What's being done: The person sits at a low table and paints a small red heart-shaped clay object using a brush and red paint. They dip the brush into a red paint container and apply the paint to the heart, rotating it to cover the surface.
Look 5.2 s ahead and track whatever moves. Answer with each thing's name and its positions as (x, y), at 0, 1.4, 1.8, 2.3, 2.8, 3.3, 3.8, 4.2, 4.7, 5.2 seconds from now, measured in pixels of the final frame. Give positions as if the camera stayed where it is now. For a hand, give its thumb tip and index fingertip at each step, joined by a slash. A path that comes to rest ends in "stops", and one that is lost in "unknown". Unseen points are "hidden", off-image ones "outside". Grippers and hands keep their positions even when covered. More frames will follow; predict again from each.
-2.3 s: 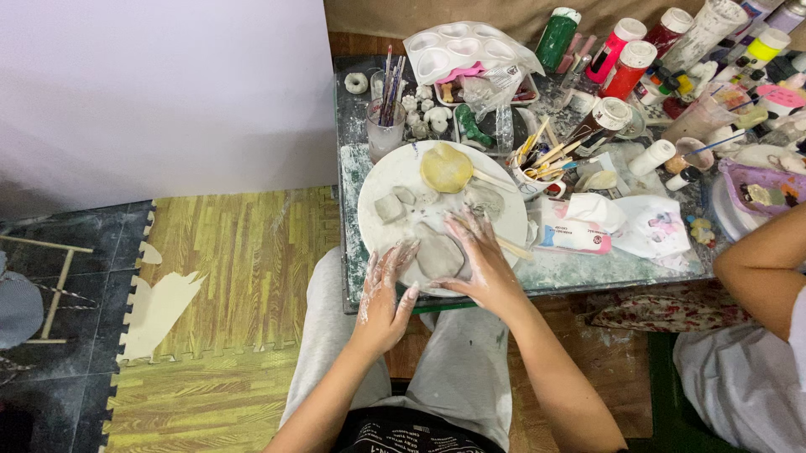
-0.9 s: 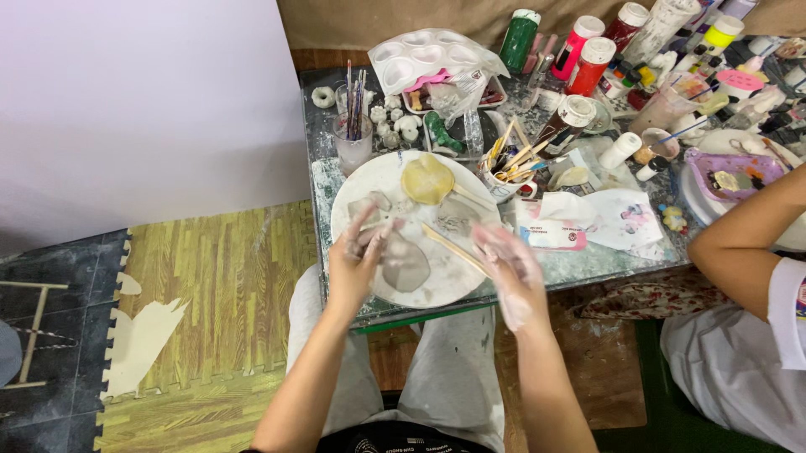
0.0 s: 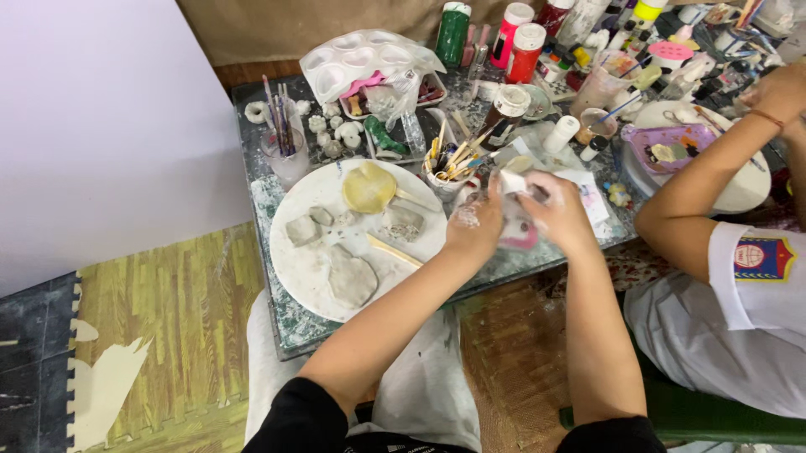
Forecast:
white wet wipe: (513, 184) (538, 196) (592, 180) (421, 244) (463, 359) (403, 285) (412, 291) (357, 249) (387, 276) (335, 318)
pink and white pack of wipes: (514, 224) (524, 232) (523, 233) (509, 245) stops
left hand: (493, 219)/(490, 175) (507, 231)/(503, 202) (525, 241)/(520, 201) (422, 245)/(426, 214) (435, 338)/(446, 322) (398, 285)/(420, 267) (394, 300)/(414, 295) (362, 266)/(370, 242) (389, 303)/(386, 251) (274, 284)/(339, 220)
right hand: (522, 196)/(526, 191) (565, 197)/(573, 188) (627, 174)/(649, 158) (467, 287)/(491, 250) (459, 207)/(413, 177) (430, 220)/(367, 201) (458, 236)/(390, 204) (456, 245)/(363, 221) (395, 262)/(381, 225) (333, 331)/(332, 286)

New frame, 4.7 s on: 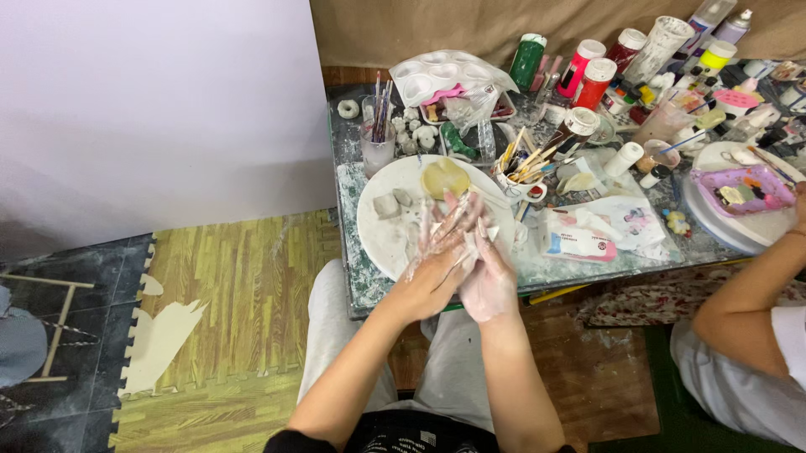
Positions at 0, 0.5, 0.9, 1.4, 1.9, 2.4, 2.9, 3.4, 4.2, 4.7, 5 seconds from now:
white wet wipe: (471, 244) (425, 270) (405, 275) (419, 290) (418, 287) (442, 206) (418, 236) (395, 290) (417, 255) (381, 304) (420, 305)
left hand: (471, 268)/(475, 221) (382, 230)/(436, 190) (395, 218)/(434, 194) (356, 217)/(415, 181) (339, 225)/(403, 182) (349, 247)/(428, 206) (339, 250)/(408, 203) (331, 239)/(399, 194) (448, 254)/(463, 226) (454, 282)/(470, 239) (404, 249)/(427, 224)
right hand: (484, 231)/(467, 202) (422, 281)/(430, 240) (415, 272)/(406, 259) (424, 289)/(421, 285) (439, 287)/(430, 272) (461, 228)/(451, 211) (436, 255)/(426, 245) (416, 287)/(408, 284) (439, 275)/(423, 266) (421, 308)/(407, 300) (420, 282)/(417, 269)

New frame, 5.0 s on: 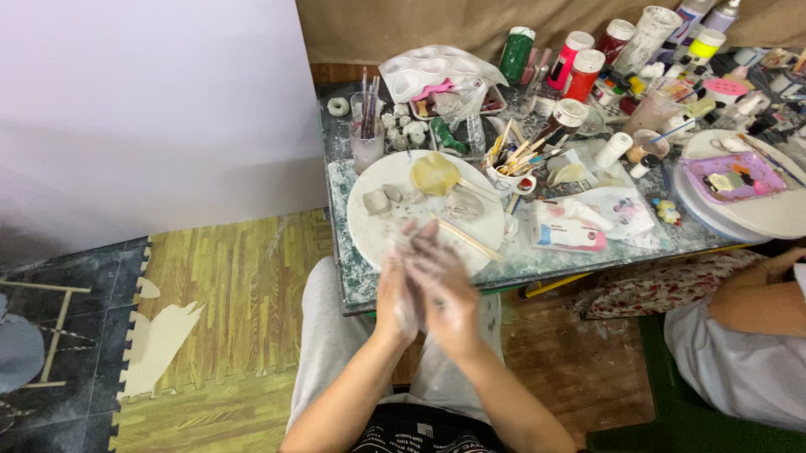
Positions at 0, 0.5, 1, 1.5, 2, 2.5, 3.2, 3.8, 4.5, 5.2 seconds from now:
white wet wipe: (407, 302) (455, 303) (553, 241) (547, 226) (540, 207) (526, 191) (507, 218) (518, 200) stops
red clay heart keychain: hidden hidden hidden hidden hidden hidden (479, 174) (479, 174) (489, 163) (502, 149)
left hand: (390, 247)/(414, 222) (429, 278)/(439, 232) (529, 278)/(540, 238) (526, 252)/(535, 237) (444, 214)/(446, 194) (337, 223)/(335, 229) (318, 230)/(335, 238) (456, 176)/(455, 164) (484, 178)/(478, 161) (510, 132)/(499, 121)
right hand: (407, 279)/(402, 265) (451, 294)/(455, 267) (563, 254)/(544, 229) (531, 280)/(524, 262) (529, 239)/(540, 237) (526, 226)/(527, 215) (512, 240)/(510, 237) (507, 193)/(512, 175) (496, 266)/(510, 266) (521, 213)/(520, 194)

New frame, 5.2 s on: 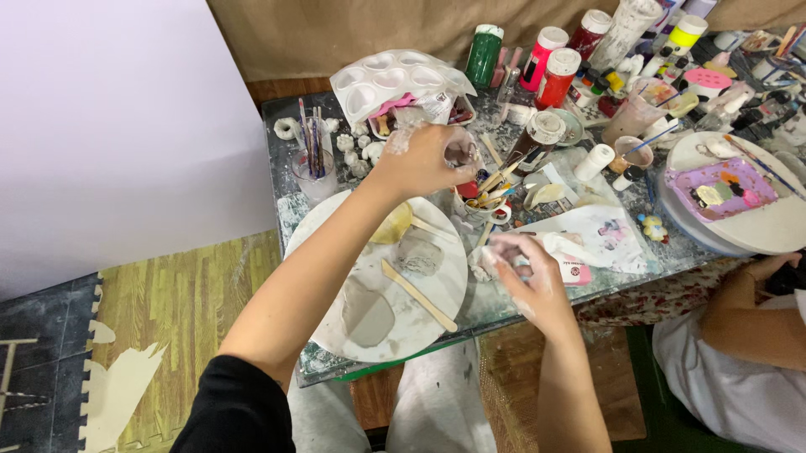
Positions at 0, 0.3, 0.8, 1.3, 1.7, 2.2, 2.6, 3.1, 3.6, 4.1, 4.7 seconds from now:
red clay heart keychain: (467, 189) (472, 216) (469, 247) (466, 260) (464, 264) (441, 271) (418, 279) (404, 274) (409, 283) (423, 278) (428, 194)
left hand: (475, 173)/(461, 157) (477, 197)/(476, 183) (456, 213)/(457, 214) (440, 222)/(448, 218) (426, 229)/(444, 220) (422, 292)/(421, 259) (409, 281)/(424, 268) (374, 269)/(422, 265) (381, 276)/(421, 269) (401, 261)/(439, 261) (413, 167)/(448, 170)
right hand: (494, 262)/(492, 239) (510, 244)/(499, 213) (447, 275)/(495, 233) (450, 275)/(485, 246) (448, 277)/(485, 252) (437, 292)/(452, 258) (418, 306)/(418, 260) (405, 314)/(418, 257) (402, 315)/(410, 267) (449, 298)/(450, 258) (549, 94)/(591, 53)

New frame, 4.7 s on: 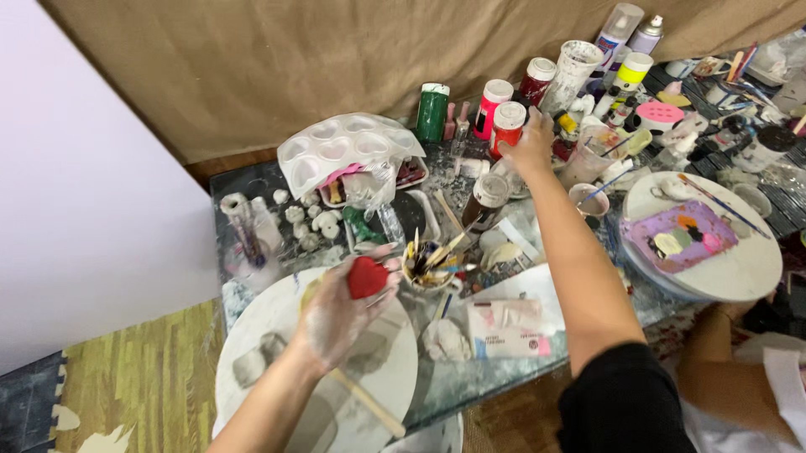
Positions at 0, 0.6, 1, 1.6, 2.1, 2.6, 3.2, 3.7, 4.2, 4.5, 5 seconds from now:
red clay heart keychain: (366, 277) (333, 279) (351, 323) (381, 398) (400, 397) (397, 394) (385, 393) stops
red paint jar: (505, 135) (503, 138) (525, 117) (452, 370) (446, 355) (444, 352) (443, 355) (441, 358) (444, 356) (386, 382) outside
white paint jar lid: (510, 115) (513, 117) (576, 97) (471, 345) (457, 339) (454, 340) (453, 340) (451, 344) (476, 343) (402, 380) outside
rough gray clay lump: (368, 349) (368, 349) (368, 349) (368, 349) (368, 349) (368, 349) (367, 338) (269, 312) (269, 325) stops
left hand: (344, 257)/(383, 253) (312, 264)/(346, 257) (333, 303)/(342, 275) (396, 418)/(387, 370) (415, 412)/(405, 366) (413, 407)/(401, 356) (374, 365)/(384, 322) (326, 319)/(313, 278) (358, 370)/(332, 315) (407, 409)/(376, 333) outside
right hand: (498, 144)/(533, 104) (498, 125)/(523, 100) (548, 102)/(589, 69) (460, 357)/(477, 307) (445, 344)/(469, 309) (443, 345)/(467, 309) (442, 345)/(465, 310) (442, 349)/(463, 314) (461, 344)/(487, 304) (404, 380)/(415, 333) outside

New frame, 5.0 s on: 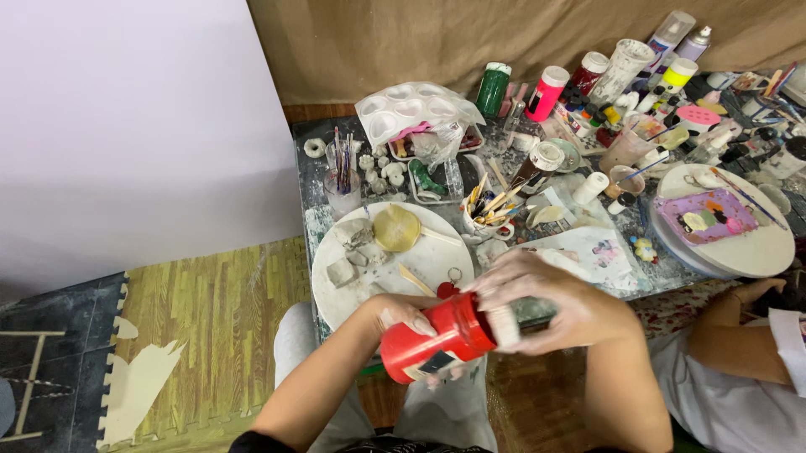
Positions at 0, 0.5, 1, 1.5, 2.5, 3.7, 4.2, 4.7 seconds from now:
red paint jar: (436, 340) (361, 270) (318, 279) (316, 281) (314, 288) (314, 291) (314, 290) (321, 291)
white paint jar lid: (502, 321) (479, 256) (433, 259) stops
thin blue paintbrush: hidden hidden hidden hidden (353, 149) (351, 164) (353, 161) (343, 136)
left hand: (426, 330)/(475, 343) (368, 281)/(368, 253) (351, 290)/(319, 260) (349, 291)/(314, 261) (342, 293)/(313, 266) (340, 298)/(312, 270) (341, 300)/(311, 268) (348, 302)/(319, 269)
right hand: (514, 349)/(493, 302) (477, 279)/(486, 223) (458, 275)/(463, 228) (460, 210)/(460, 192) (363, 112)/(356, 101) (365, 150)/(358, 118) (359, 142)/(367, 143) (352, 114)/(353, 107)

